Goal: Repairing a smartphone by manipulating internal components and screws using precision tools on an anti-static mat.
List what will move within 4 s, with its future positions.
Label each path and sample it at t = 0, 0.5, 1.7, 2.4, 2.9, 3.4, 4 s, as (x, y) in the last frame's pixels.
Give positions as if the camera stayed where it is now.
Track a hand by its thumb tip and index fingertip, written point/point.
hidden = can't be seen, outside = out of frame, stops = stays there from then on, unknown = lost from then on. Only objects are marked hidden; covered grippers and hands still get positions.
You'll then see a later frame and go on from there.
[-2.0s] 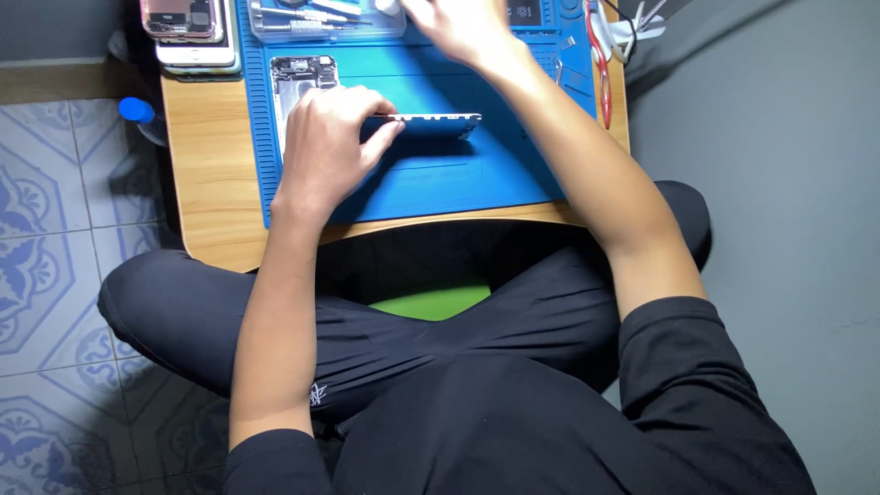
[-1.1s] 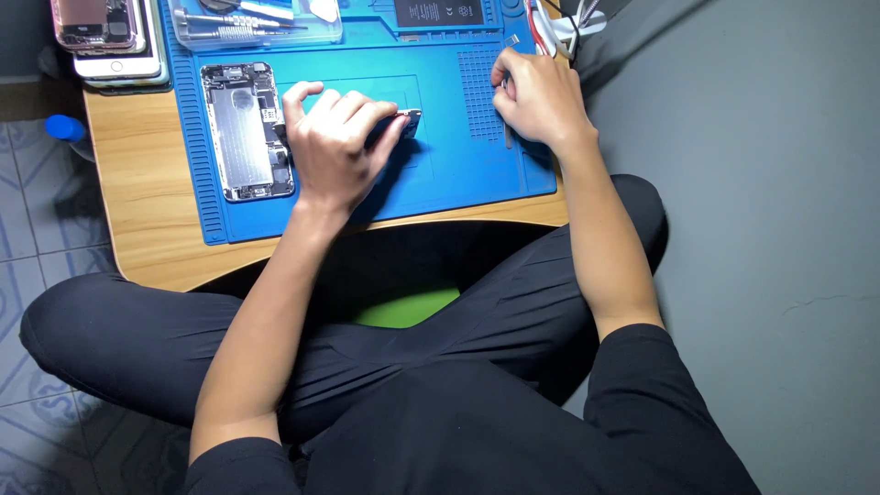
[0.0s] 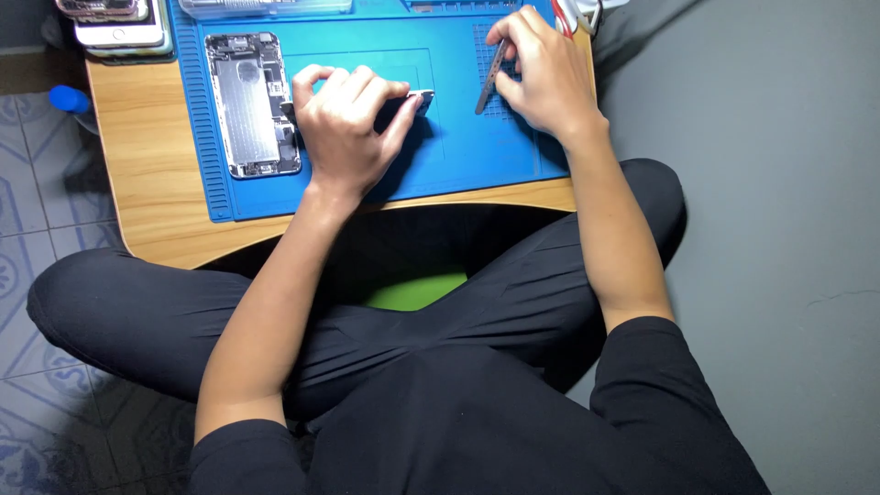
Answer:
metal tweezers: (492, 74) (498, 57) hidden (493, 29) (488, 40) (469, 50) (492, 49)
right hand: (503, 69)/(495, 41) (482, 44)/(484, 41) outside/(504, 10) (481, 16)/(479, 20) (476, 28)/(473, 30) (460, 35)/(467, 29) (479, 33)/(479, 35)

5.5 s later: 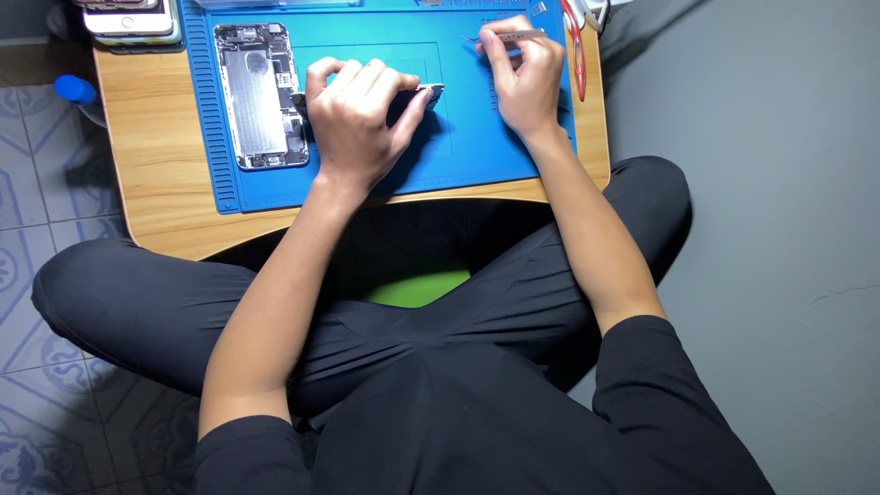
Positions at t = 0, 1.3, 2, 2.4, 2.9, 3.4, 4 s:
metal tweezers: (509, 36) (484, 100) (482, 103) (486, 101) (486, 100) (487, 102) (529, 67)
right hand: (484, 33)/(480, 37) (451, 99)/(456, 93) (448, 100)/(454, 94) (450, 100)/(456, 95) (450, 98)/(455, 93) (451, 98)/(455, 93) (493, 53)/(491, 48)

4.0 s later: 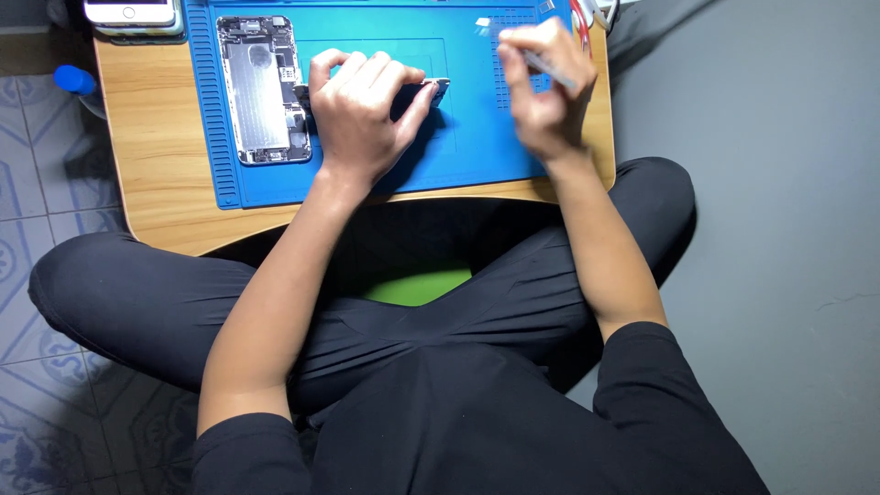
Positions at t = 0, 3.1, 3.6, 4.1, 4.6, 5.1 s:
blue precision screwdriver: hidden hidden hidden hidden (488, 55) (473, 45)
right hand: (501, 47)/(499, 41) outside unknown

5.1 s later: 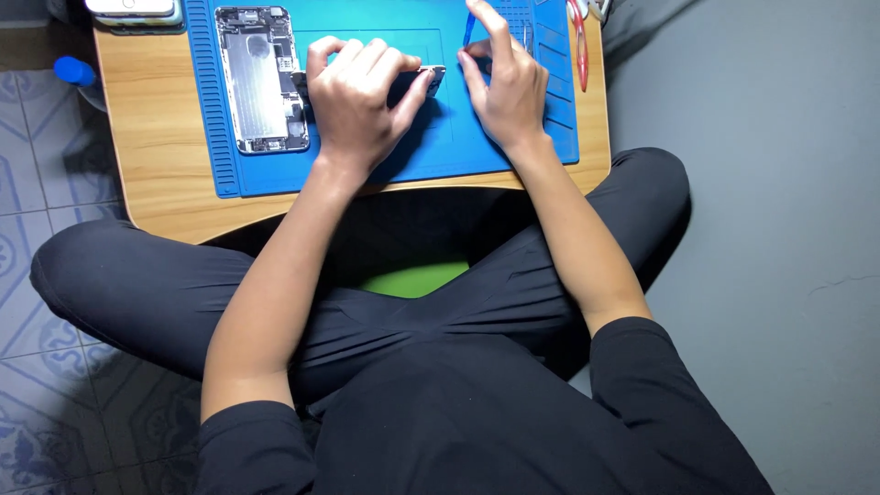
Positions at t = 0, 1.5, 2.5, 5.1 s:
blue precision screwdriver: (467, 32) (460, 40) (445, 42) (439, 55)
right hand: (464, 50)/(477, 2) (443, 59)/(484, 12) (439, 35)/(447, 12) (426, 50)/(437, 39)

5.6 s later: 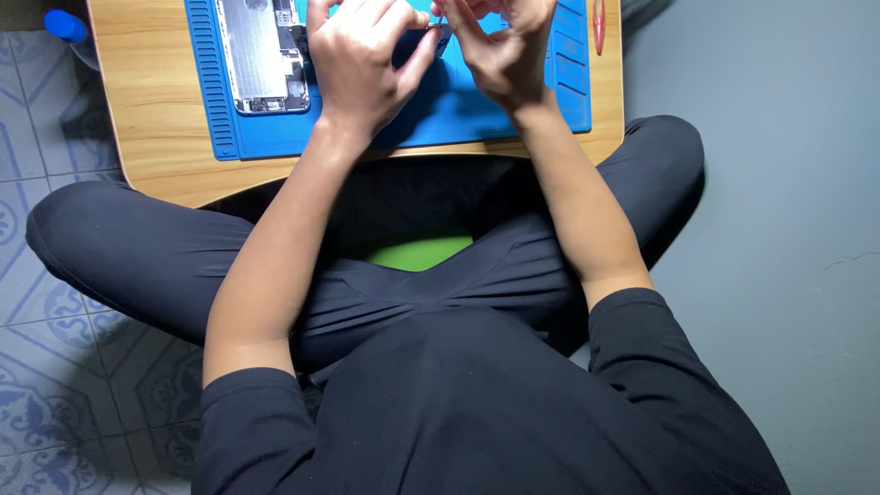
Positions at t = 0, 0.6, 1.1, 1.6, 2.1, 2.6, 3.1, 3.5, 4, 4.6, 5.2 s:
phone screen assembly: (374, 36) (376, 37) (376, 36) (377, 35) (377, 42) (381, 41) (392, 35) (401, 38) (395, 39) (399, 34) (394, 41)
blue precision screwdriver: hidden hidden (458, 8) (484, 4) outside (482, 38) (493, 16) (494, 22) (489, 31) (489, 17) (480, 16)
left hand: (434, 23)/(417, 29) (435, 18)/(419, 25) (435, 24)/(420, 28) (436, 22)/(418, 28) (433, 26)/(423, 27) (414, 38)/outside (389, 70)/outside (383, 50)/(387, 41) (390, 36)/(379, 8) (357, 28)/(337, 22) (349, 36)/(337, 25)

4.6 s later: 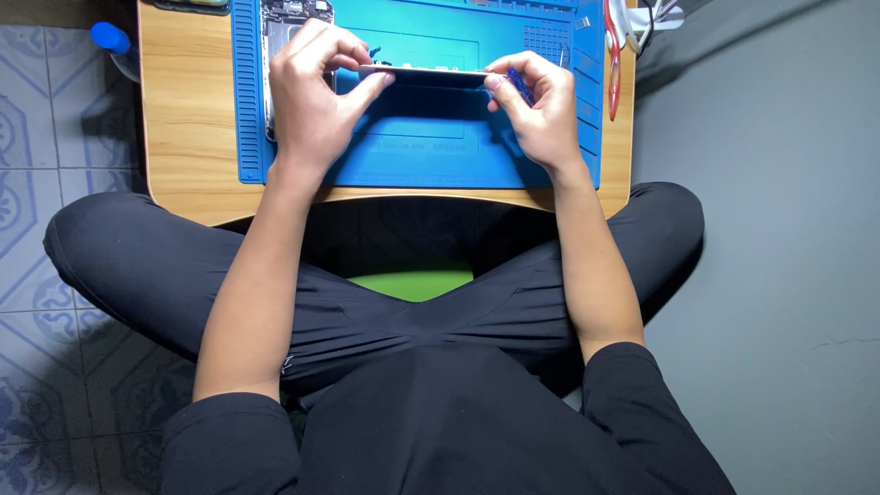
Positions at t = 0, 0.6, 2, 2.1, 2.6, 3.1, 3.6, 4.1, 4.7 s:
phone screen assembly: (426, 76) (421, 81) (404, 75) (411, 73) (405, 80) (399, 74) (402, 71) (418, 72) (410, 72)
blue precision screwdriver: (518, 85) (509, 80) outside outside stops
left hand: (387, 67)/(369, 61) (379, 73)/(369, 63) (377, 84)/(380, 71) (374, 83)/(377, 69) (366, 83)/(370, 71) (362, 80)/(365, 67) (368, 77)/(370, 66) (372, 75)/(371, 63) (364, 72)/(363, 62)
right hand: (485, 81)/(485, 73) (481, 86)/(481, 74) outside outside outside outside outside outside (533, 67)/(538, 54)

